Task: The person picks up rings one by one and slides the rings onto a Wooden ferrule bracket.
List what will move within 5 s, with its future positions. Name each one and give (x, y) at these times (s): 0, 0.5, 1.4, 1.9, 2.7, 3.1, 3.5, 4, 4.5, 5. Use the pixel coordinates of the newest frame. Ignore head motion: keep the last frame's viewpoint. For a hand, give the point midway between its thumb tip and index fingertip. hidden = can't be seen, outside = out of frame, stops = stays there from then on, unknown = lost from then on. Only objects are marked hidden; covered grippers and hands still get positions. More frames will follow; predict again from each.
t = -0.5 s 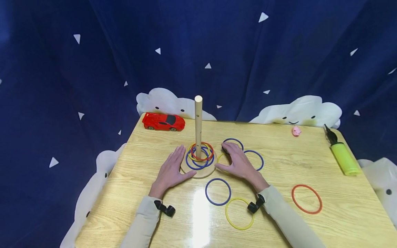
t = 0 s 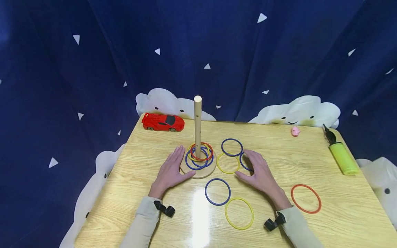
red ring: (306, 198) (306, 198) (308, 199) (308, 199) (298, 197) (286, 193) (274, 189) (261, 176) (250, 154) (242, 126)
right hand: (241, 162) (268, 171) (307, 195) (309, 201) (298, 199) (288, 195) (275, 190) (263, 176) (253, 154) (246, 127)

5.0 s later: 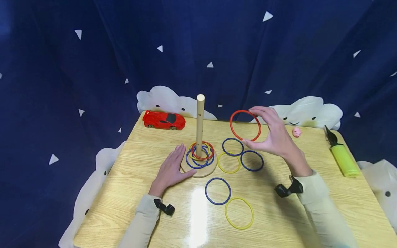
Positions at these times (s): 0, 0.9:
red ring: (245, 126) (209, 103)
right hand: (248, 127) (212, 104)

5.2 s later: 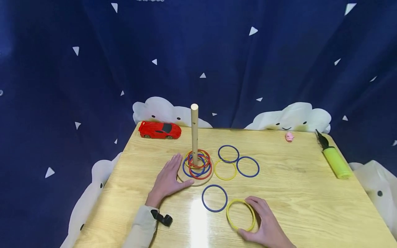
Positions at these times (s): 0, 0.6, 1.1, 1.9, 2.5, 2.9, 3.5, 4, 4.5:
yellow ring: (241, 216) (243, 178) (232, 139) (201, 111) (198, 134) (196, 152) (190, 163) stops
right hand: (242, 215) (245, 178) (235, 139) (206, 113) (201, 135) (198, 152) (197, 160) (241, 163) (251, 167)

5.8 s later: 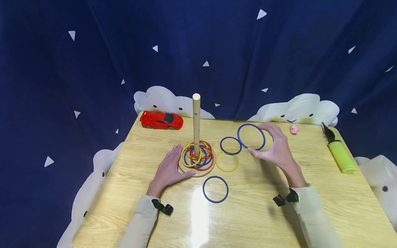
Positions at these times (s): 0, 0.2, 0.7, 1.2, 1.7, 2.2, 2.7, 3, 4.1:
blue ring: (251, 137) (250, 128) (238, 104) (209, 98) (200, 117) (203, 138) (203, 147) stops
right hand: (256, 138) (255, 130) (243, 106) (214, 100) (205, 118) (206, 139) (206, 147) (208, 148) (233, 145)

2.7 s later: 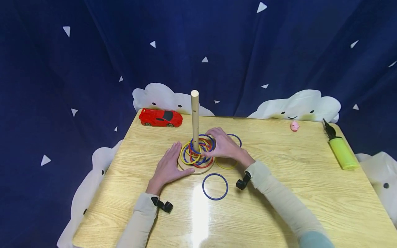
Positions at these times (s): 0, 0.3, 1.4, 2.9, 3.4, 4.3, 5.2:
blue ring: (231, 143) (231, 143) (231, 143) (233, 142) (233, 141) (233, 128) (229, 99)
right hand: (206, 144) (207, 145) (233, 143) (235, 144) (235, 143) (235, 130) (231, 100)

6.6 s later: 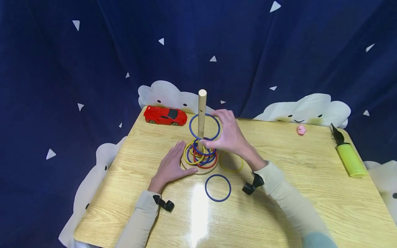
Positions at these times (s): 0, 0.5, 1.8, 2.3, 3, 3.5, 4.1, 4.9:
blue ring: (205, 127) (204, 145) (198, 156) stops
yellow ring: (231, 162) (231, 162) (231, 162) (232, 162) (233, 164) (235, 160) (241, 137) (233, 110)
right hand: (208, 128) (207, 145) (227, 157) (234, 161) (236, 164) (238, 161) (244, 138) (237, 112)

